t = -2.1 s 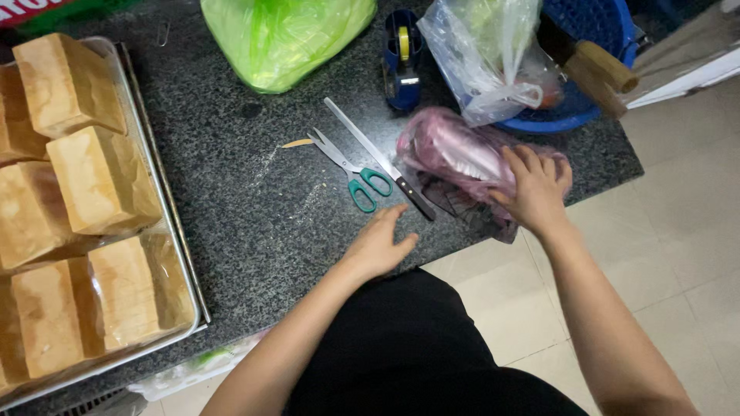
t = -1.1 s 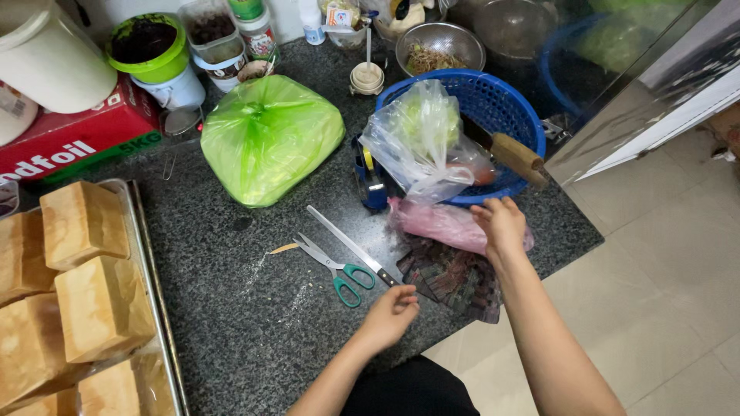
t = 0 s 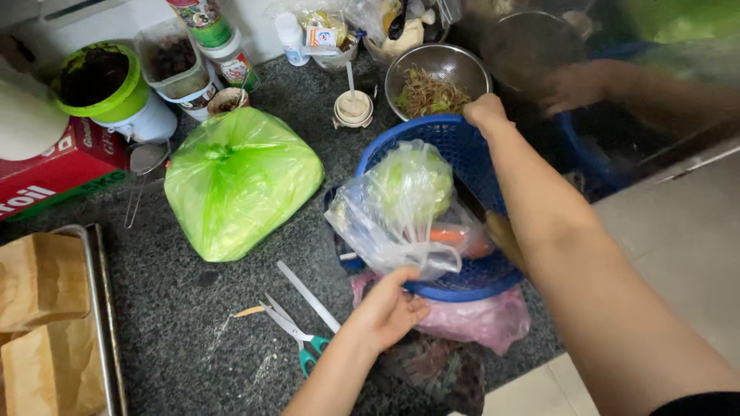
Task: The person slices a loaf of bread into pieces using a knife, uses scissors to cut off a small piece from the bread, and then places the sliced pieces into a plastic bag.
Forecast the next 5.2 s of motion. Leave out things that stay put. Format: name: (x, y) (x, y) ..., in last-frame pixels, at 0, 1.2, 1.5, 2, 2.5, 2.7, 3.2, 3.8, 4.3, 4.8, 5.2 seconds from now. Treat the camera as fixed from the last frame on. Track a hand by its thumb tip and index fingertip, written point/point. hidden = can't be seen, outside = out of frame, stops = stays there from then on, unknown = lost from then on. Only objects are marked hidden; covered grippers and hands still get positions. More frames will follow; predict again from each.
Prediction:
pink plastic bag: (462, 314) (462, 314) (462, 314) (462, 314) (462, 314) (442, 317) (452, 296) (568, 376) (486, 375) (417, 315) (407, 338)
blue plastic basket with vegetables and cleavers: (445, 208) (423, 237) (399, 227) (404, 217) (430, 143) (430, 144) (389, 227) stops
steel bowl with food scraps: (437, 83) (281, 117) (287, 85) (297, 93) (297, 93) (297, 93) hidden hidden hidden hidden hidden
dark patterned cloth: (437, 370) (437, 370) (437, 370) (437, 370) (437, 370) (437, 370) (437, 370) (430, 311) (501, 276) stops
left hand: (415, 274)/(425, 276) (375, 273)/(395, 272) (370, 279)/(389, 280) (388, 276)/(393, 269) (391, 196)/(401, 184) (390, 184)/(394, 182) (376, 369)/(371, 337) (470, 334)/(429, 289) (448, 328)/(432, 295) outside/(350, 404) (362, 394)/(363, 376)
right hand: (471, 112)/(480, 109) (333, 130)/(332, 135) (302, 113)/(298, 114) (305, 109)/(303, 114) (464, 268)/(465, 253) (431, 321)/(448, 279) (459, 282)/(467, 282) (591, 387)/(592, 391) (511, 375)/(517, 381) (390, 345)/(399, 303) (369, 399)/(370, 373)

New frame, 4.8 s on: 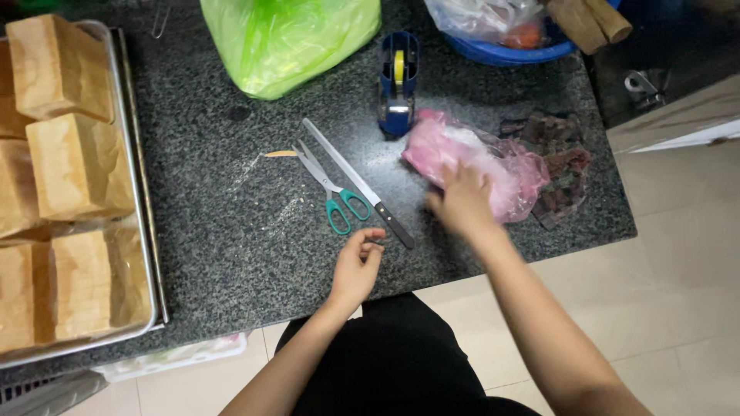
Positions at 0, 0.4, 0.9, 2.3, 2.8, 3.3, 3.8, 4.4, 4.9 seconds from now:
pink plastic bag: (474, 165) (458, 184) (468, 171) (468, 171) (469, 179) stops
green-handled scissors: (331, 188) (331, 188) (331, 188) (331, 188) (331, 188) (331, 188) (312, 195) (363, 199) (368, 200)
long bread knife with black handle: (360, 184) (360, 184) (360, 184) (360, 184) (360, 184) (353, 172) (369, 171) stops
left hand: (378, 249)/(381, 234) (400, 224)/(404, 210) (438, 151)/(421, 138) (426, 207)/(445, 181) (353, 235)/(360, 223) (222, 292)/(225, 278) (270, 272)/(275, 259) (300, 262)/(303, 252) (272, 250)/(277, 237)
right hand: (428, 197)/(448, 159) (402, 232)/(406, 213) (499, 195)/(535, 209) (507, 170)/(526, 147) (404, 223)/(400, 219) (354, 220)/(352, 206) (327, 224)/(334, 202) (374, 214)/(383, 197) (379, 217)/(387, 195)

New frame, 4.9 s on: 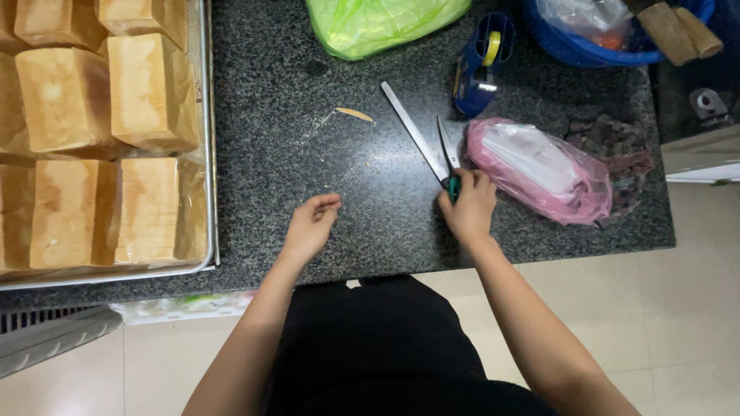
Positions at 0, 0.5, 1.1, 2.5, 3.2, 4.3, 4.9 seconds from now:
green-handled scissors: (452, 170) (467, 156) (469, 145) stops
long bread knife with black handle: (425, 150) (451, 146) (438, 155) (392, 155) (300, 178) (401, 148) (457, 163)
left hand: (332, 210)/(337, 198) (299, 208)/(299, 199) (295, 209)/(295, 200) (223, 216)/(205, 197) (225, 227)/(207, 210) (408, 155)/(408, 160) (378, 117)/(383, 112)
right hand: (446, 192)/(459, 171) (450, 189)/(461, 169) (458, 170)/(466, 164) (396, 167)/(393, 163) (301, 194)/(301, 189) (418, 167)/(414, 161) (465, 200)/(470, 179)

